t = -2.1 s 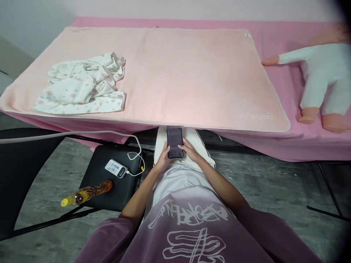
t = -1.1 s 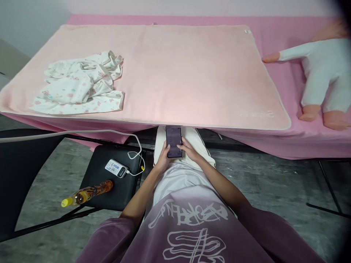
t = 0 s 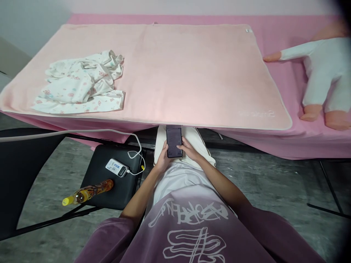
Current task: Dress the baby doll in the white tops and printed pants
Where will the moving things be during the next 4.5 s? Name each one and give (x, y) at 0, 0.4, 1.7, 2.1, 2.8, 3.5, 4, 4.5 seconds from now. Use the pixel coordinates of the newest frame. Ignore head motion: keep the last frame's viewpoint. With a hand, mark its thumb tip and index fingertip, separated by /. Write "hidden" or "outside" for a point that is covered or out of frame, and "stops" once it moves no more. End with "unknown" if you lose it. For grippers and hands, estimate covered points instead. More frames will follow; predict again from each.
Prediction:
black smartphone: (174, 142) (174, 142) (174, 142) (174, 143) (173, 143) (173, 143) (170, 144) (167, 147)
left hand: (169, 144)/(172, 137) (169, 144)/(171, 138) (171, 146)/(171, 137) (171, 147)/(171, 138) (166, 145)/(171, 139) (164, 145)/(171, 140) (163, 145)/(167, 140) (159, 148)/(163, 143)
right hand: (176, 146)/(174, 139) (176, 150)/(173, 140) (176, 146)/(173, 140) (177, 146)/(173, 139) (176, 147)/(172, 140) (176, 148)/(171, 140) (172, 146)/(169, 140) (170, 148)/(168, 145)

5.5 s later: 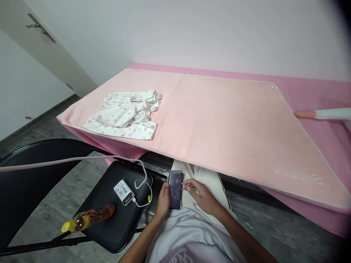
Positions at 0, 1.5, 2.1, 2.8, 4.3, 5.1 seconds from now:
black smartphone: (175, 190) (188, 188) stops
white baby top with green print: (136, 107) (136, 104) (142, 48) (241, 134) (235, 115) (240, 115)
left hand: (169, 182)/(171, 183) (173, 179)/(174, 184) (178, 177)/(179, 177) (246, 124)/(232, 120) (206, 100)/(201, 94) (248, 101)/(243, 102)
right hand: (187, 187)/(182, 185) (133, 101)/(129, 101) (153, 49)/(148, 49) (238, 146)/(239, 116) (269, 106)/(273, 104) (257, 123)/(265, 129)

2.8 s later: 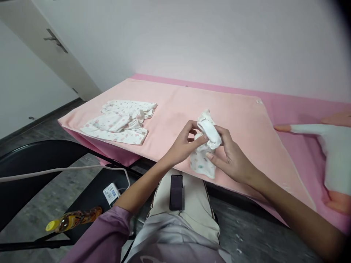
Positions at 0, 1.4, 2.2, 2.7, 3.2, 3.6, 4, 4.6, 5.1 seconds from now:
white baby top with green print: (205, 144) (221, 126) (223, 127) (224, 127) (226, 127) (227, 126) (226, 126) (224, 126) (221, 127)
left hand: (211, 136)/(204, 132) (196, 111)/(192, 106) (233, 114)/(228, 114) (245, 122)/(247, 115) (227, 138)/(230, 130) (220, 119)/(215, 114) (220, 115)/(216, 116) (208, 104)/(207, 105) (205, 121)/(207, 117)
right hand: (205, 154)/(209, 129) (251, 119)/(256, 117) (236, 135)/(243, 140) (248, 146)/(246, 132) (242, 156)/(238, 148) (213, 136)/(219, 139) (212, 135)/(219, 137) (192, 121)/(192, 122) (197, 137)/(190, 130)

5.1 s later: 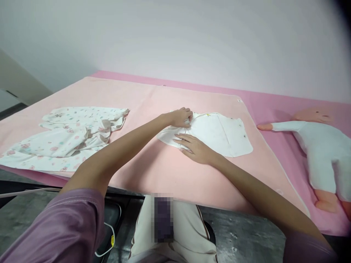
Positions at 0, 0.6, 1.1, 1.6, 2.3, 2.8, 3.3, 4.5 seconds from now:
black smartphone: (163, 218) (163, 218) (163, 218) (163, 218) (163, 218) (163, 218) (166, 214) (176, 225)
left hand: (190, 128)/(191, 123) (186, 109)/(184, 108) (187, 119)/(186, 112) (184, 114)/(184, 110) (192, 112)/(190, 105) (164, 241)/(159, 233) (159, 214)/(160, 214) (166, 231)/(170, 214)
right hand: (182, 150)/(173, 142) (181, 151)/(172, 141) (177, 152)/(167, 141) (172, 151)/(162, 147) (172, 151)/(164, 146) (174, 256)/(173, 255) (178, 256)/(175, 258) (182, 244)/(180, 217)

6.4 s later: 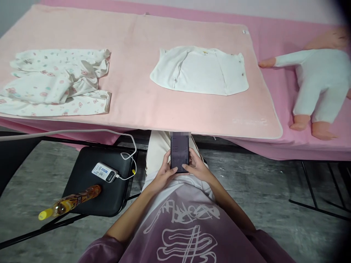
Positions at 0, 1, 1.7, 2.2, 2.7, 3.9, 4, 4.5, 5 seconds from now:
left hand: (178, 166)/(173, 147) (178, 160)/(171, 147) (175, 158)/(173, 151) (177, 160)/(174, 150) (172, 157)/(174, 151) (171, 157)/(172, 151) (172, 158)/(172, 151) (181, 162)/(175, 150) (185, 165)/(176, 151)
right hand: (182, 165)/(182, 148) (182, 164)/(181, 149) (182, 163)/(180, 150) (183, 161)/(180, 151) (185, 158)/(181, 150) (181, 159)/(179, 150) (182, 156)/(180, 150) (181, 141)/(180, 137) (181, 139)/(181, 137)

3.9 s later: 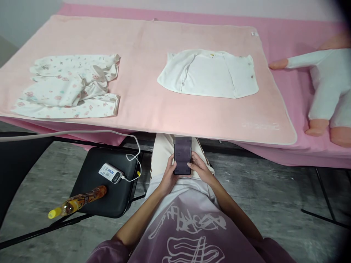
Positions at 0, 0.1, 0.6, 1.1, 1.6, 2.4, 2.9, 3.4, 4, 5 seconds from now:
left hand: (177, 161)/(178, 154) (178, 161)/(178, 154) (187, 166)/(181, 154) (191, 169)/(181, 155) (192, 170)/(181, 154) (188, 165)/(182, 154) (183, 163)/(183, 153) (179, 160)/(184, 155) (177, 161)/(181, 156) (174, 159)/(178, 154)
right hand: (188, 163)/(185, 154) (188, 160)/(186, 154) (187, 144)/(187, 140) (187, 142)/(187, 140) (186, 143)/(187, 141) (187, 149)/(185, 146) (187, 164)/(186, 152) (190, 162)/(186, 151) (187, 148)/(185, 146) (185, 160)/(182, 147)

